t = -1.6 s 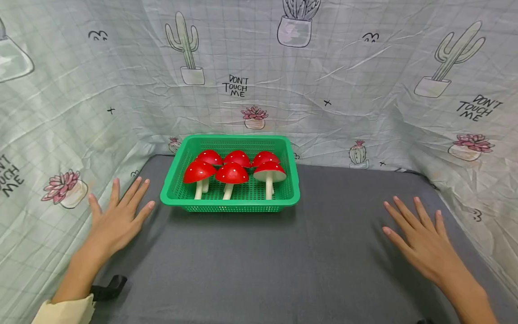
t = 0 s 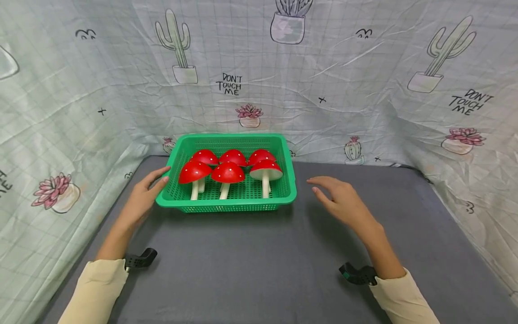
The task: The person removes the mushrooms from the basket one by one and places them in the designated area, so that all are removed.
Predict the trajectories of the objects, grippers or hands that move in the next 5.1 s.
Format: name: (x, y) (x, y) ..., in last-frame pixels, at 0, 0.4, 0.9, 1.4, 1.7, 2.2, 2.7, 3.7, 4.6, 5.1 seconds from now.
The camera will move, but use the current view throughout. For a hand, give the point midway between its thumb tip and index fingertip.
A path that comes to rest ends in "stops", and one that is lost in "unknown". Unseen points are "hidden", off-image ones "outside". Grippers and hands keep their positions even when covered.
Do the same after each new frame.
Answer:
red-capped toy mushroom: (265, 175) (265, 175) (265, 175) (265, 175) (265, 175) (265, 175) (265, 175) (265, 177) (265, 170) (273, 158)
right hand: (308, 187) (294, 186) (286, 176) (279, 168) (280, 166) (273, 157) (266, 157) (254, 164) (255, 161) (267, 148)

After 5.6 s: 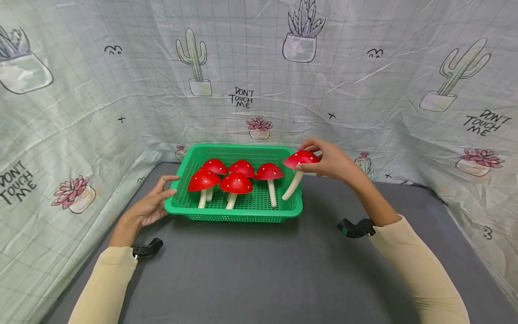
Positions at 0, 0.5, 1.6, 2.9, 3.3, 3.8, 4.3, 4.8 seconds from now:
red-capped toy mushroom: (299, 169) (310, 173) (338, 178) (350, 182) (355, 184) (358, 187) (354, 188) (349, 187)
right hand: (297, 160) (310, 164) (335, 164) (347, 172) (352, 174) (351, 172) (346, 174) (343, 174)

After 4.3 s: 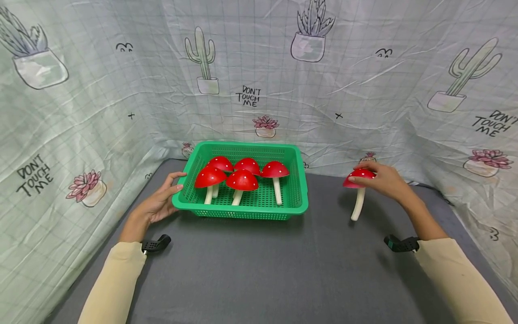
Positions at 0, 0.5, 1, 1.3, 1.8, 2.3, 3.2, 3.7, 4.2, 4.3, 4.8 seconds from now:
red-capped toy mushroom: (360, 187) (355, 186) (352, 183) (350, 182) (346, 183) (344, 182) (335, 182) (334, 183) (334, 181) (337, 181) (340, 183)
right hand: (352, 173) (348, 173) (347, 171) (346, 170) (342, 171) (340, 169) (332, 170) (330, 172) (330, 170) (330, 169) (337, 173)

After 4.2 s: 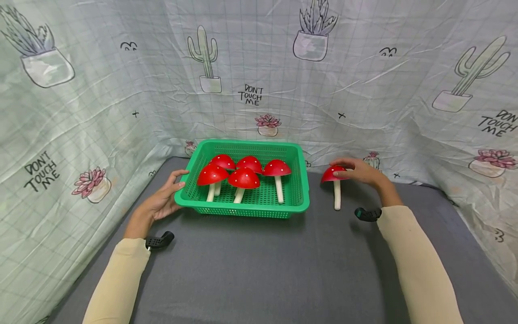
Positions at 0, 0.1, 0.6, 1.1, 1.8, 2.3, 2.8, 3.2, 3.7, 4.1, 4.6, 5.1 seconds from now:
right hand: (332, 170) (332, 168) (339, 172) (346, 176) (333, 183) (320, 184) (305, 181) (294, 179) (280, 179) (273, 177) (266, 173) (259, 173)

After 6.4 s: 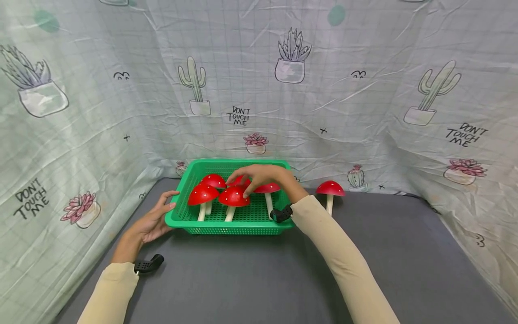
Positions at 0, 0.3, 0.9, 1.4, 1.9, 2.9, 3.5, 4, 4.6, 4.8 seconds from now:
red-capped toy mushroom: (233, 202) (233, 202) (232, 202) (231, 199) (242, 185) (262, 181) (267, 176) (274, 176) (286, 180) (287, 181)
right hand: (233, 191) (233, 194) (232, 197) (229, 193) (239, 178) (251, 177) (259, 171) (263, 165) (276, 169) (279, 171)

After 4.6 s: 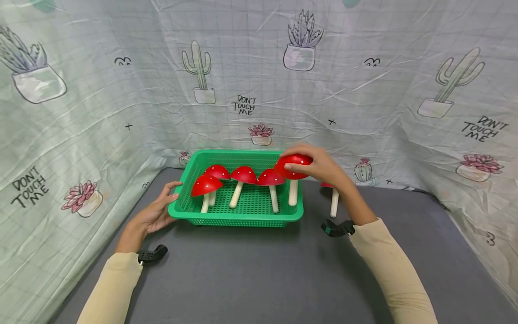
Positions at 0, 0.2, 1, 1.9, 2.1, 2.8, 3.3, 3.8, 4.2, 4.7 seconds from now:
red-capped toy mushroom: (294, 175) (296, 176) (302, 178) (330, 175) (335, 176) (354, 181) (363, 184) (375, 186) (378, 187) (384, 189)
right hand: (283, 163) (285, 164) (294, 170) (323, 166) (328, 167) (348, 171) (356, 175) (368, 177) (372, 177) (379, 179)

